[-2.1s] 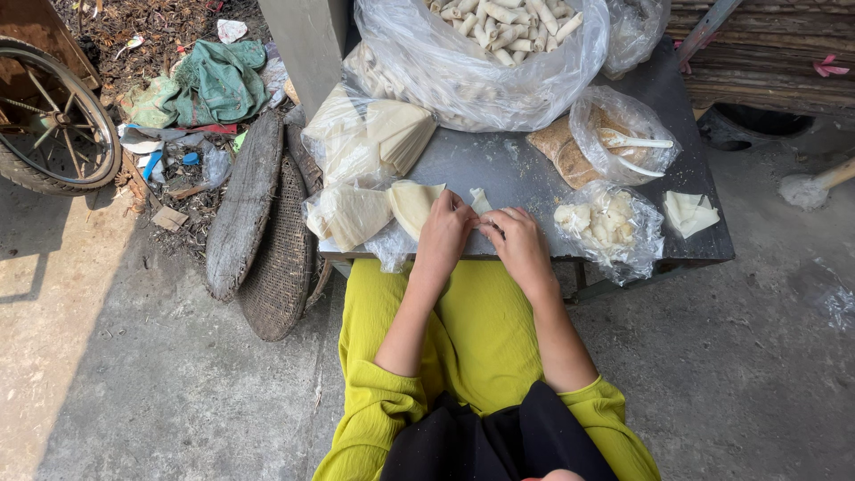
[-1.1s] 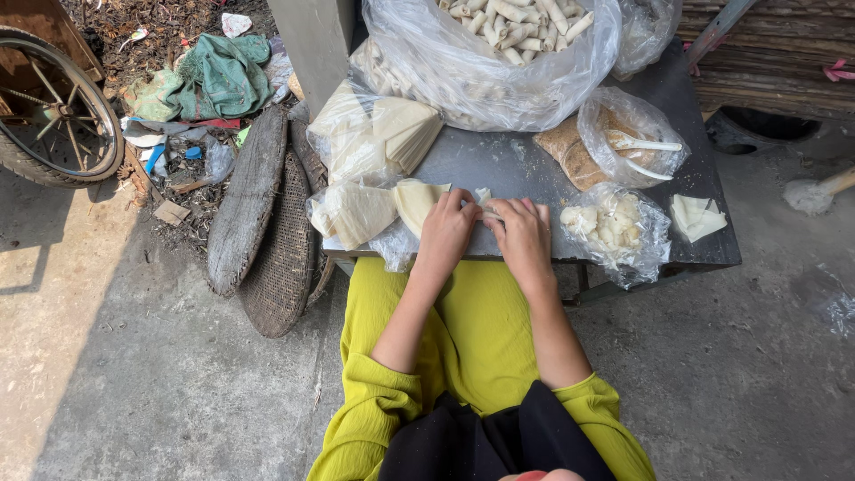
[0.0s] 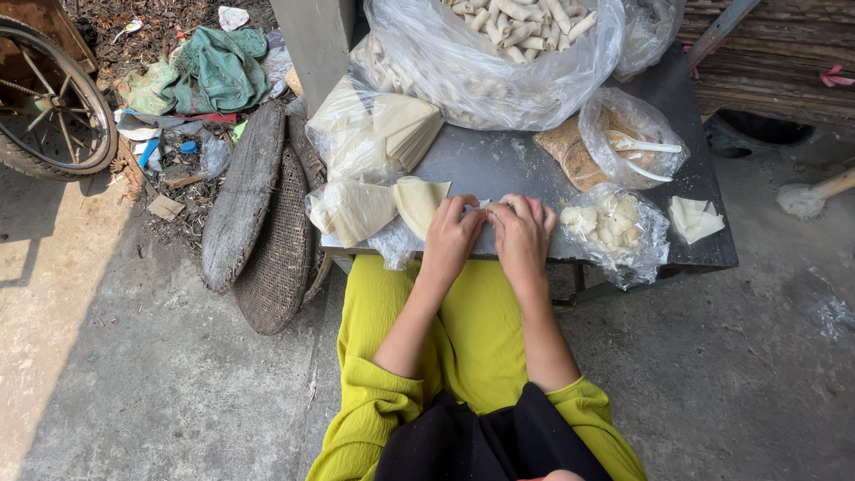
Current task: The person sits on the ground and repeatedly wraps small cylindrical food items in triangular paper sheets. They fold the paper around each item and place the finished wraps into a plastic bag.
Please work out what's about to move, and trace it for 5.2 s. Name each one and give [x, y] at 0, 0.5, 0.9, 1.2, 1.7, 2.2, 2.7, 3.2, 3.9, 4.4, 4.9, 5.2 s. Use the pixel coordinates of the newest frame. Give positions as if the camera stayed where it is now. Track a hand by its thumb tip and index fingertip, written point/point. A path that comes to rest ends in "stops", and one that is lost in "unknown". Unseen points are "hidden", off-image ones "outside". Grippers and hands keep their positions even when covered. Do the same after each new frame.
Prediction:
small rolled spring roll: [481, 207] [479, 202] [491, 200] [493, 205] [499, 223] [487, 235] [492, 244] [493, 243] hidden hidden hidden hidden
left hand: [482, 221]/[482, 213] [480, 221]/[482, 207] [492, 211]/[486, 182] [484, 208]/[486, 190] [485, 231]/[486, 219] [478, 239]/[473, 212] [483, 255]/[481, 240] [488, 255]/[485, 230] [432, 230]/[430, 214] [426, 231]/[417, 217] [450, 228]/[444, 202] [461, 230]/[450, 201]
right hand: [491, 215]/[490, 206] [491, 209]/[491, 196] [498, 202]/[500, 184] [505, 210]/[507, 185] [504, 229]/[503, 216] [501, 242]/[496, 231] [500, 248]/[495, 237] [507, 245]/[501, 235] [513, 179]/[509, 158] [448, 216]/[448, 205] [492, 200]/[495, 190] [470, 237]/[472, 220]

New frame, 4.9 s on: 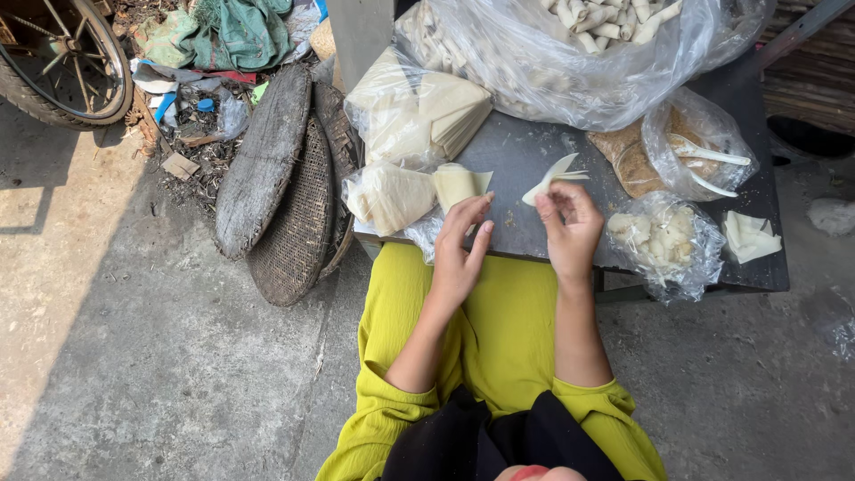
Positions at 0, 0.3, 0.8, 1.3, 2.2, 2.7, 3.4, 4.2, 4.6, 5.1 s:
triangular wrapper sheet: hidden hidden hidden hidden [605, 170] [535, 203] [601, 140] [545, 170] stops
left hand: [488, 225]/[485, 198] [495, 227]/[487, 195] [502, 231]/[498, 200] [506, 228]/[506, 205] [493, 233]/[501, 226] [511, 232]/[505, 204] [509, 229]/[499, 224] [507, 229]/[499, 215] [505, 227]/[497, 222] [506, 226]/[497, 222]
right hand: [534, 199]/[538, 190] [506, 236]/[510, 218] [509, 243]/[514, 230] [524, 232]/[523, 226] [615, 165]/[612, 165] [550, 196]/[546, 194] [613, 132]/[611, 129] [545, 192]/[550, 187] [539, 197]/[544, 188] [550, 192]/[552, 186]

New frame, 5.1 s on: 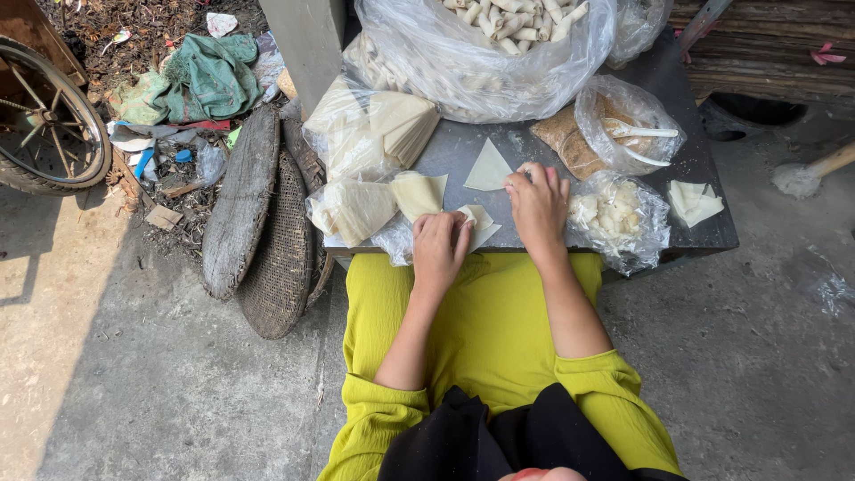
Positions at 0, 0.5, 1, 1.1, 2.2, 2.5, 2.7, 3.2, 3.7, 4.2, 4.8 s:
triangular wrapper sheet: hidden [472, 219] [490, 179] stops
triangular wrapper sheet: hidden hidden [483, 238] [481, 234] [471, 241] [463, 265] [459, 254] [480, 205] [497, 216] stops
left hand: [469, 224]/[460, 221] [463, 222]/[459, 218] [474, 233]/[472, 224] [472, 234]/[471, 226] [458, 242]/[456, 229] [453, 241]/[452, 229] [455, 240]/[451, 224] [456, 238]/[454, 223] [461, 236]/[463, 216] [428, 219]/[427, 214] [406, 226]/[403, 214]
right hand: [508, 187]/[509, 181] [478, 222]/[480, 210] [507, 174]/[507, 169] [500, 185]/[502, 180] [480, 254]/[473, 224] [473, 248]/[466, 227] [464, 252]/[459, 231] [503, 211]/[505, 204] [509, 242]/[510, 216] [506, 231]/[506, 211] [431, 236]/[430, 218]

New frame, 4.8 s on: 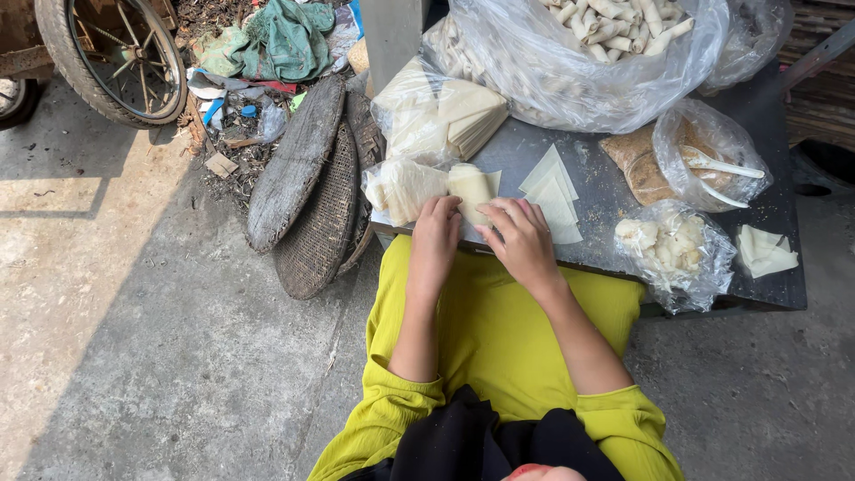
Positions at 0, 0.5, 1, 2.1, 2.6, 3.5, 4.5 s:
triangular wrapper sheet: hidden [480, 201] [580, 189] [538, 232] [553, 225] stops
triangular wrapper sheet: hidden hidden [512, 211] [475, 225] [500, 241] [546, 245] [537, 249]
left hand: [457, 214]/[457, 200] [465, 211]/[457, 191] [472, 214]/[474, 202] [468, 214]/[462, 204] [502, 232]/[502, 215] [537, 272]/[539, 248] [601, 292]/[615, 278]
right hand: [480, 228]/[483, 209] [491, 209]/[489, 201] [601, 189]/[599, 181] [551, 254]/[550, 243] [551, 270]/[560, 237] [574, 275]/[576, 256] [702, 290]/[680, 267]

